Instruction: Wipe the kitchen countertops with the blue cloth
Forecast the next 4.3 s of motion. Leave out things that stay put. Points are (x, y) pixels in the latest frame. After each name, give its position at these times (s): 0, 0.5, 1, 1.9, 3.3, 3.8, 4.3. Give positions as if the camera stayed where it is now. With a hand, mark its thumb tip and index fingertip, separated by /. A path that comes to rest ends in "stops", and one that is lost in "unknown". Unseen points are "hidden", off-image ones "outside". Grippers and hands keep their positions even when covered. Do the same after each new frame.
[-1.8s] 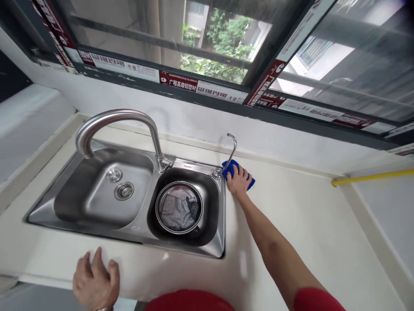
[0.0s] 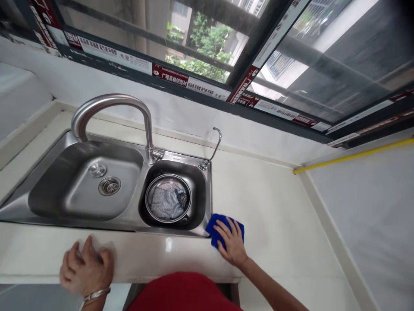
blue cloth: (225, 232) (224, 188) (230, 228) (137, 256) (12, 266) outside outside
left hand: (105, 250)/(90, 237) (103, 250)/(90, 238) (104, 251)/(91, 237) (90, 263)/(78, 249) (44, 237)/(15, 233) outside outside
right hand: (221, 242)/(213, 227) (216, 191)/(217, 180) (223, 234)/(220, 219) (128, 285)/(116, 263) (219, 244)/(217, 238) unknown

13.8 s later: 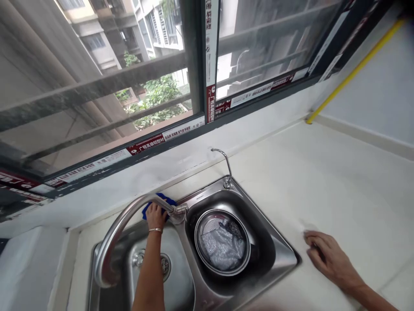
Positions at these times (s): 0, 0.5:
blue cloth: (158, 206) (160, 258)
left hand: (167, 208)/(165, 202) (145, 255)/(157, 247)

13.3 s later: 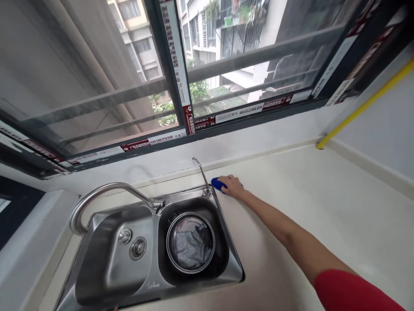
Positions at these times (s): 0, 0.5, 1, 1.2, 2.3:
blue cloth: (219, 184) (238, 232) (254, 292) (241, 267) (222, 206)
right hand: (223, 188)/(216, 181) (235, 241)/(225, 229) (258, 297)/(245, 276) (242, 271)/(234, 255) (215, 213)/(212, 206)

